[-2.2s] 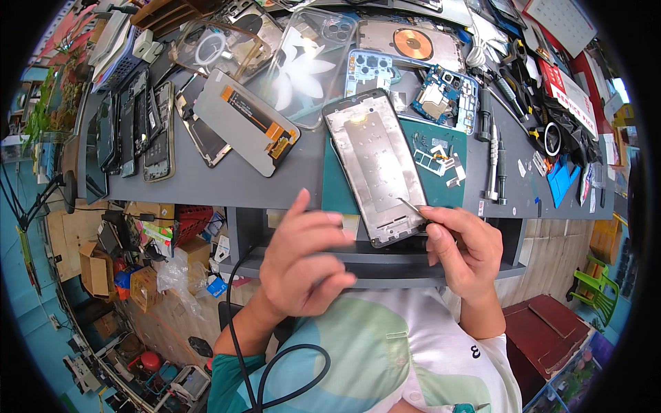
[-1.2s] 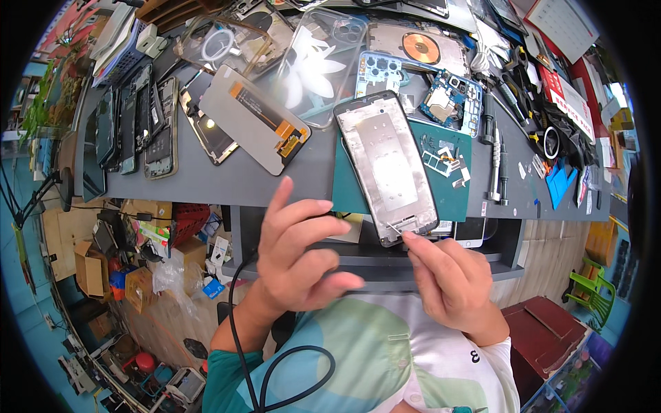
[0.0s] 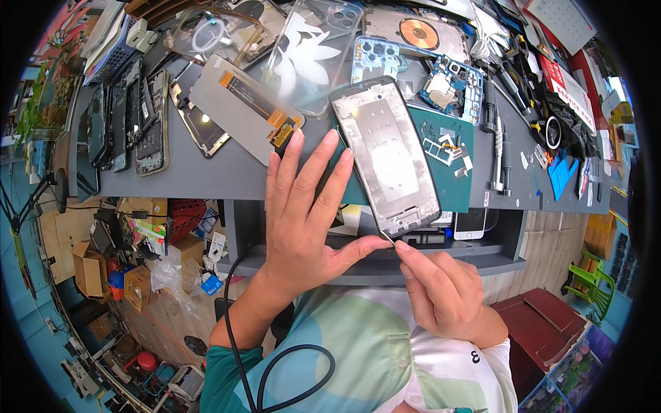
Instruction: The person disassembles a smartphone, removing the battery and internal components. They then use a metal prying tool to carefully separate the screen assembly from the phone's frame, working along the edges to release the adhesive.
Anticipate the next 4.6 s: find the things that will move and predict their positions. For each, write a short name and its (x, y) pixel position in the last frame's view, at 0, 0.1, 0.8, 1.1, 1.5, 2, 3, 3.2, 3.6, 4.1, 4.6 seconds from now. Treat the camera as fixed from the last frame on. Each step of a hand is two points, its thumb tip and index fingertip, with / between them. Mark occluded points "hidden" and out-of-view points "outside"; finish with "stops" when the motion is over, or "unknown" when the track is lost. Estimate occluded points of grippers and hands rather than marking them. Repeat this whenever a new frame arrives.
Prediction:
thin metal prying tool: (393, 242) (390, 241) (390, 244) (386, 236) (383, 234) (379, 218) (377, 212) (384, 220) (385, 219) (376, 207) (386, 226)
right hand: (407, 272)/(402, 240) (407, 272)/(402, 239) (406, 274)/(403, 242) (404, 272)/(398, 237) (402, 271)/(394, 235) (400, 268)/(390, 221) (402, 262)/(389, 211) (405, 262)/(390, 214) (406, 257)/(393, 217) (402, 259)/(387, 209) (405, 268)/(391, 218)

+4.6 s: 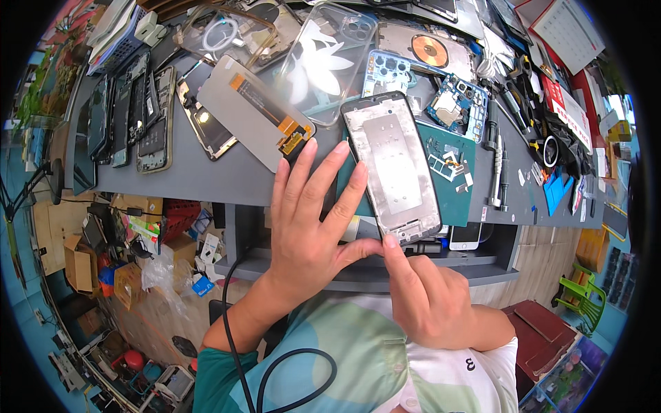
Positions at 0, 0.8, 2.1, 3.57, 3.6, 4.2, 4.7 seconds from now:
thin metal prying tool: (386, 236) (376, 214) (375, 205) (367, 183) (367, 183) (370, 186) (372, 184)
right hand: (402, 277)/(392, 229) (396, 264)/(387, 212) (389, 254)/(384, 198) (390, 240)/(379, 181) stops

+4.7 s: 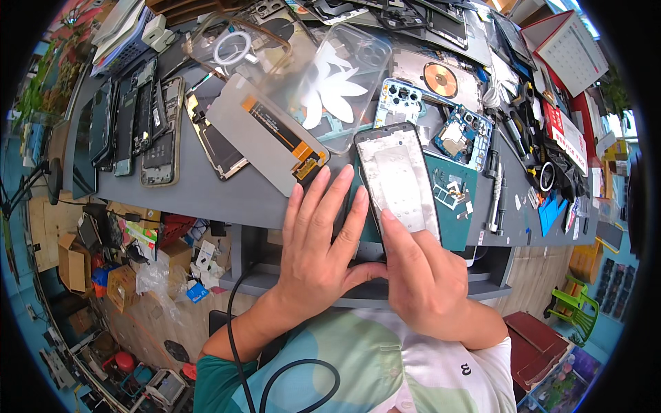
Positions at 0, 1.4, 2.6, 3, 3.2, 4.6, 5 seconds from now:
thin metal prying tool: (380, 210) (376, 208) (426, 198) (429, 209) (429, 206) (366, 263) (454, 252)
right hand: (393, 258)/(388, 208) (389, 260)/(385, 206) (433, 237)/(434, 199) (438, 241)/(439, 209) (438, 239)/(439, 207) (368, 281)/(373, 268) (412, 280)/(433, 262)

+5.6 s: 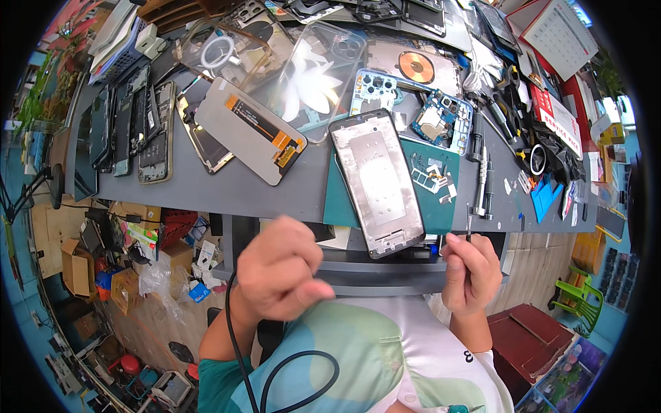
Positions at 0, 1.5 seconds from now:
thin metal prying tool: (469, 231) (353, 302)
left hand: (338, 294)/(307, 277) (347, 297)/(346, 298)
right hand: (440, 257)/(445, 239) (420, 288)/(428, 282)

